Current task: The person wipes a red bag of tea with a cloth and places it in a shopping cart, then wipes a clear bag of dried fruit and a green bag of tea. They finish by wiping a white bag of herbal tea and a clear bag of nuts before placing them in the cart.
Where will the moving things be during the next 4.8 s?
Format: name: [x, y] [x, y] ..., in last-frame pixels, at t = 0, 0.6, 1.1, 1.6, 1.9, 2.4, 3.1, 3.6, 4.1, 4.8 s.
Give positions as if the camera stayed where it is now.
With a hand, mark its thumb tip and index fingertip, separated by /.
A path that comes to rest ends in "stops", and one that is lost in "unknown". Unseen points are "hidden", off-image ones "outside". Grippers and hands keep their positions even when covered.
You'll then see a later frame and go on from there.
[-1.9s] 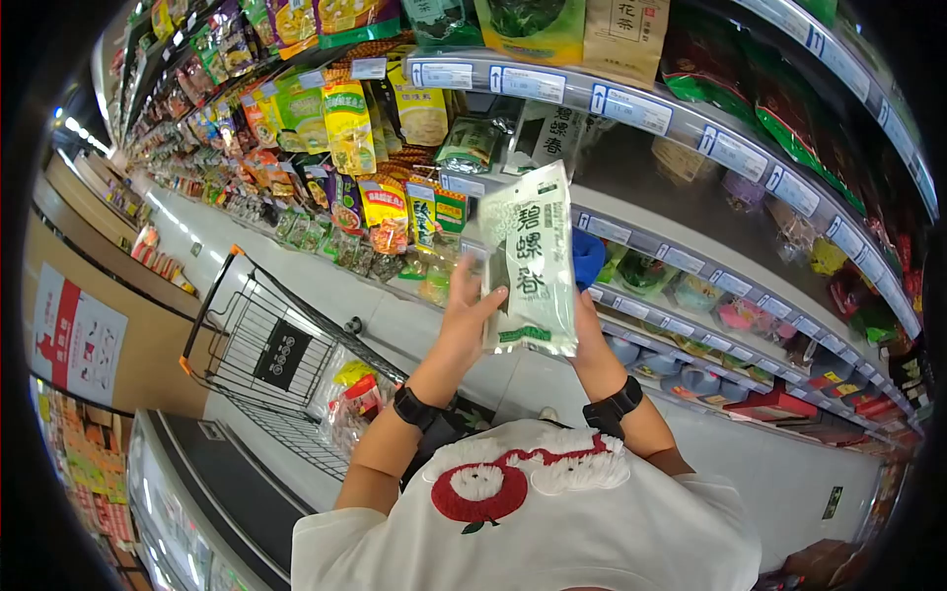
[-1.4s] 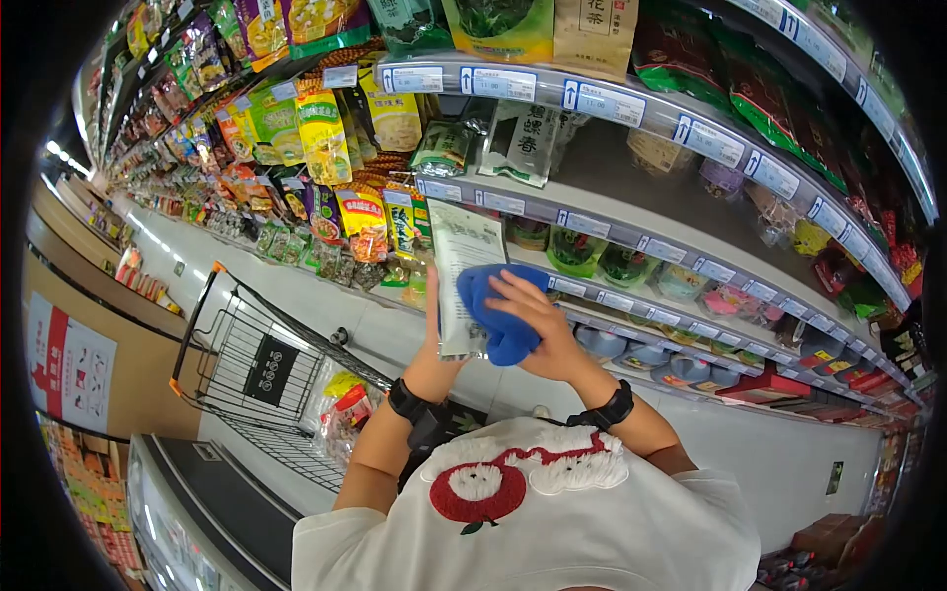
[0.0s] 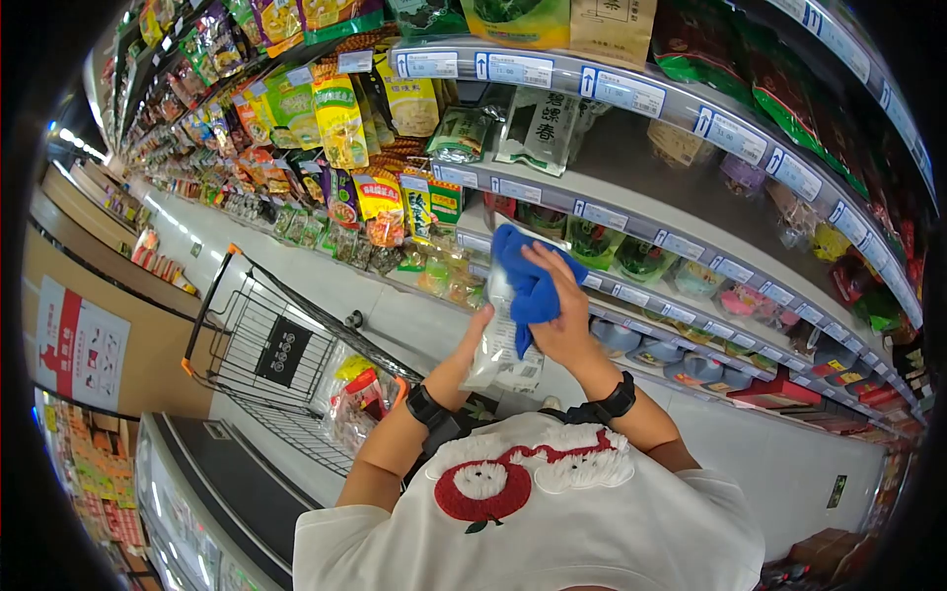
white tea bag with black lettering: [506, 313] [500, 269] [535, 312] [481, 266] [482, 267] [507, 295] [448, 269] [514, 240] [441, 272] [354, 383]
blue cloth: [531, 281] [511, 318] [564, 268] [510, 330] [512, 317] [540, 283] [547, 288] [574, 301] [512, 341] [382, 392]
left hand: [486, 301]/[523, 304] [452, 280]/[508, 271] [525, 315]/[544, 314] [435, 255]/[499, 241] [431, 268]/[492, 246] [473, 281]/[515, 261] [397, 250]/[462, 215] [468, 273]/[460, 246] [468, 304]/[457, 273] [342, 384]/[370, 367]
right hand: [519, 309]/[523, 261] [508, 362]/[491, 315] [554, 293]/[556, 245] [521, 374]/[493, 346] [515, 361]/[492, 317] [537, 306]/[537, 255] [547, 297]/[539, 289] [563, 291]/[564, 271] [512, 352]/[511, 319] [383, 394]/[365, 373]

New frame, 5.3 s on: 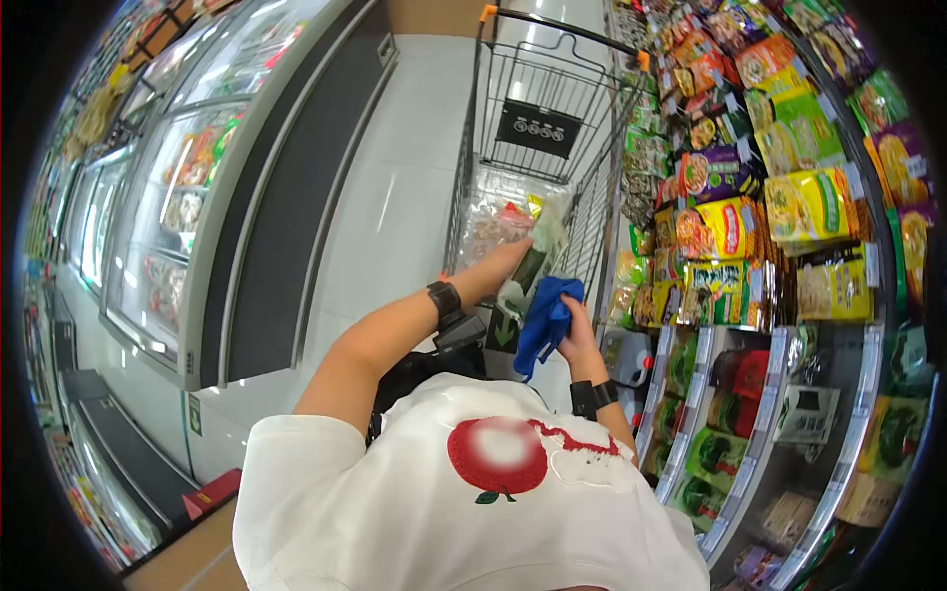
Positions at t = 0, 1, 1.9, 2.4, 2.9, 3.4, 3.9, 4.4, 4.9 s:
white tea bag with black lettering: [536, 257] [533, 261] [551, 232] stops
blue cloth: [545, 319] [572, 339] [739, 451] [801, 396] [803, 395] [762, 577] outside [779, 517] [779, 414]
green tea bag: [800, 355] [800, 355] [800, 355] [800, 355] [811, 353] [797, 405] [747, 464] [745, 462] [714, 430]
left hand: [533, 241]/[537, 257] [530, 250]/[517, 241] [783, 353]/[785, 338] [804, 326]/[796, 319] [812, 341]/[802, 340] [805, 374]/[801, 380] [755, 438]/[749, 444] [737, 442]/[731, 446] [715, 408]/[711, 410]
right hand: [564, 293]/[554, 285] [591, 323]/[582, 317] [743, 454]/[748, 444] [814, 404]/[813, 392] [817, 406]/[814, 397] unknown

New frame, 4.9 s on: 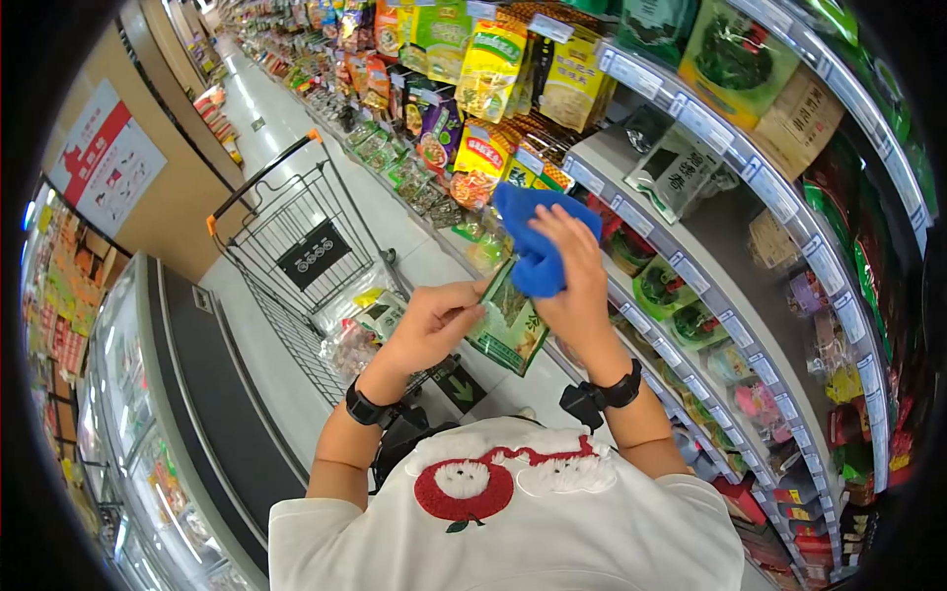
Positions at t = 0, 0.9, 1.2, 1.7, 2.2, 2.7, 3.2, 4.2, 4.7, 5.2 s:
blue cloth: [542, 233] [409, 340] [477, 307] [441, 344] [373, 362] [378, 348] [364, 369] [394, 346] [375, 378] [432, 331]
green tea bag: [512, 315] [399, 369] [382, 349] [400, 305] [356, 335] [398, 369] [365, 318] [405, 367] [374, 336] [424, 351]
left hand: [476, 307]/[476, 312] [367, 357]/[356, 370] [337, 356]/[335, 369] [356, 340]/[356, 307] [310, 320]/[369, 306] [370, 348]/[410, 345] [330, 305]/[378, 306] [386, 345]/[415, 333] [347, 314]/[391, 319] [400, 325]/[424, 322]
right hand: [531, 277]/[533, 231] [398, 372]/[397, 342] [472, 333]/[483, 306] [437, 349]/[432, 313] [366, 392]/[364, 345] [370, 362]/[364, 321] [363, 404]/[340, 374] [394, 360]/[385, 316] [366, 407]/[354, 381] [428, 340]/[426, 301]

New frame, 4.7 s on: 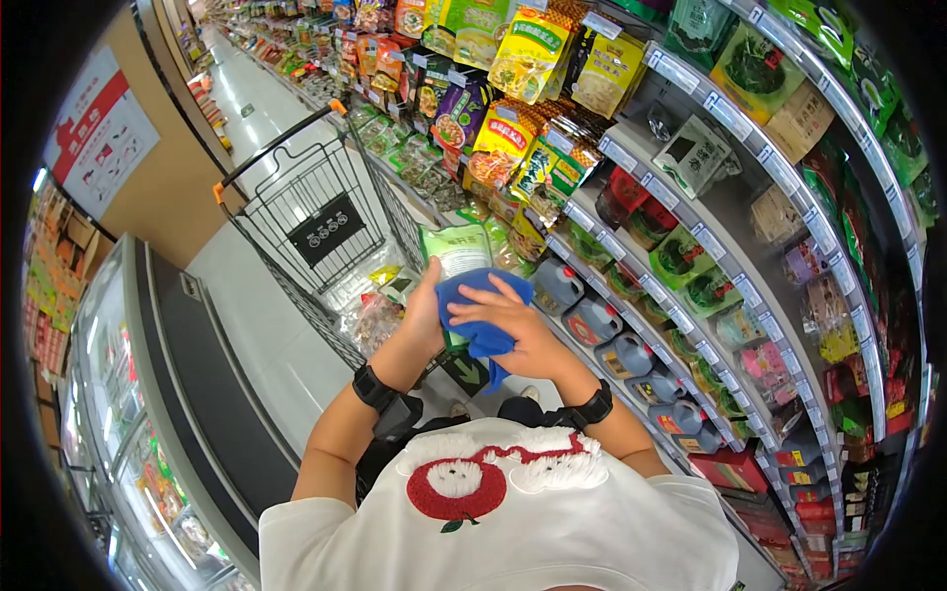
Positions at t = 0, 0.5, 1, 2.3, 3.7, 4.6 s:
blue cloth: [484, 313] [527, 271] [573, 283] [448, 315] [781, 292] [763, 270]
green tea bag: [460, 281] [505, 298] [520, 242] hidden hidden hidden
left hand: [436, 255]/[479, 263] [487, 268]/[502, 270] [491, 224]/[502, 226] [418, 302]/[407, 295] [744, 222]/[744, 212] [736, 194]/[739, 177]
right hand: [472, 347]/[459, 319] [522, 280]/[523, 242] [578, 254]/[567, 251] [441, 313]/[444, 294] [792, 291]/[792, 286] [790, 245]/[799, 249]

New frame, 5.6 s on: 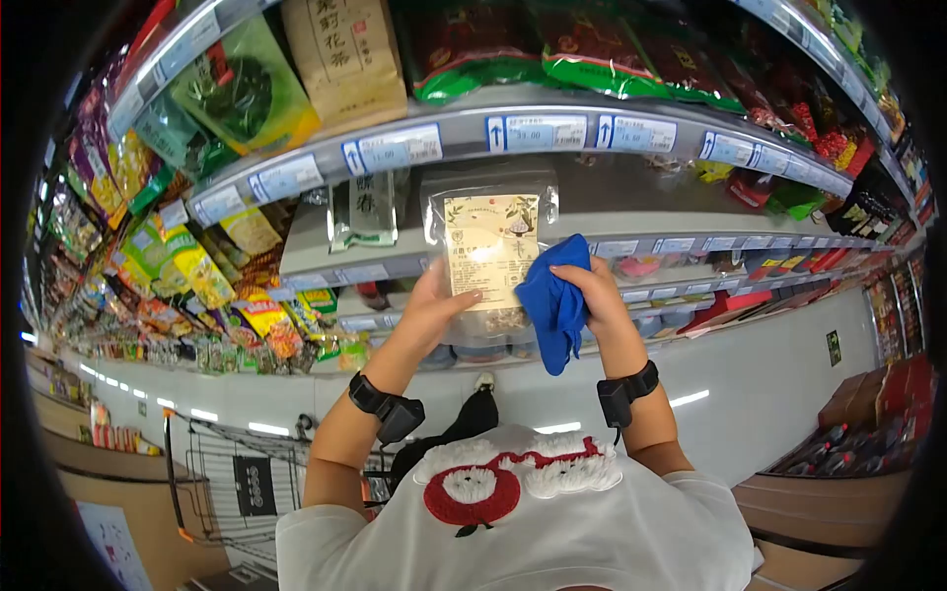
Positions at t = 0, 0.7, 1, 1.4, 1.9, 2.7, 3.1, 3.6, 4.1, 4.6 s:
blue cloth: [553, 300] [507, 384] [469, 500] outside outside [655, 549] [699, 514] [695, 497] [674, 528] [662, 581]
clear herbal tea bag with cream label: [490, 254] [344, 440] [368, 466] [420, 507] [567, 508] [610, 496] [631, 507] [604, 483] [621, 492] [613, 510]
left hand: [479, 292]/[469, 249] [313, 483]/[312, 430] [367, 533]/[331, 499] [417, 574]/[393, 548] [537, 581]/[531, 556] [601, 558]/[595, 531] [625, 555]/[625, 527] [601, 529]/[595, 500] [598, 516]/[603, 488] [596, 545]/[635, 513]
right hand: [556, 268]/[548, 264] [527, 343]/[517, 331] [465, 502]/[480, 482] outside outside [624, 572]/[628, 576] [661, 536]/[680, 524] [715, 485]/[711, 472] [678, 534]/[671, 508] outside/[658, 582]

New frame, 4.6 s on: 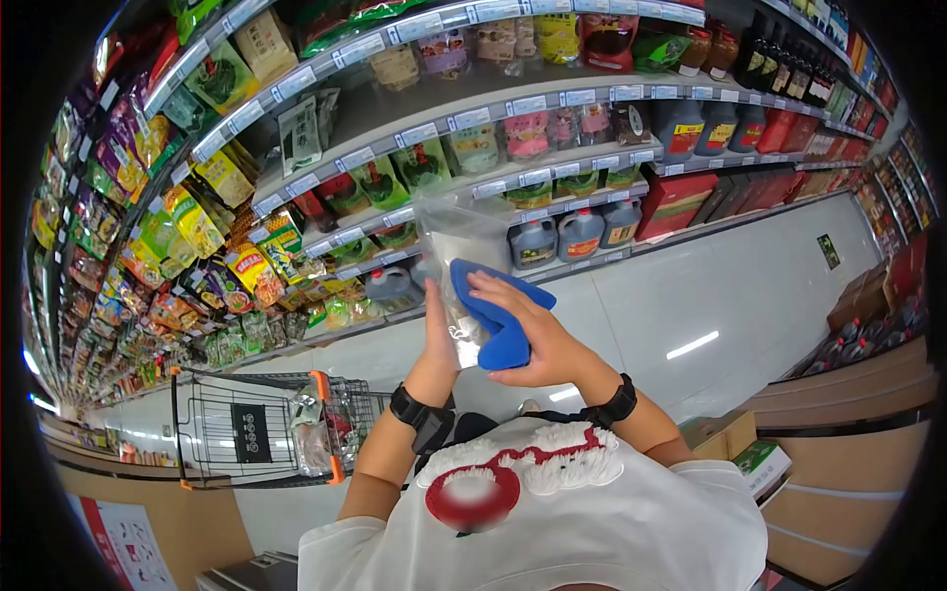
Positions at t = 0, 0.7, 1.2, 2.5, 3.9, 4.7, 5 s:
blue cloth: [499, 312] [539, 281] [530, 303] [564, 290] [536, 311] [518, 305] [509, 316]
clear herbal tea bag with cream label: [466, 278] [516, 298] [512, 311] [525, 343] [512, 338] [505, 324] [496, 324]
left hand: [421, 278]/[483, 270] [460, 304]/[509, 310] [447, 309]/[502, 317] [485, 335]/[519, 350] [471, 326]/[508, 341] [459, 299]/[500, 306] [451, 292]/[498, 299]
right hand: [492, 369]/[476, 294] [518, 292]/[525, 248] [509, 337]/[488, 305] [545, 299]/[535, 266] [522, 314]/[512, 286] [497, 313]/[495, 281] [491, 329]/[481, 303]

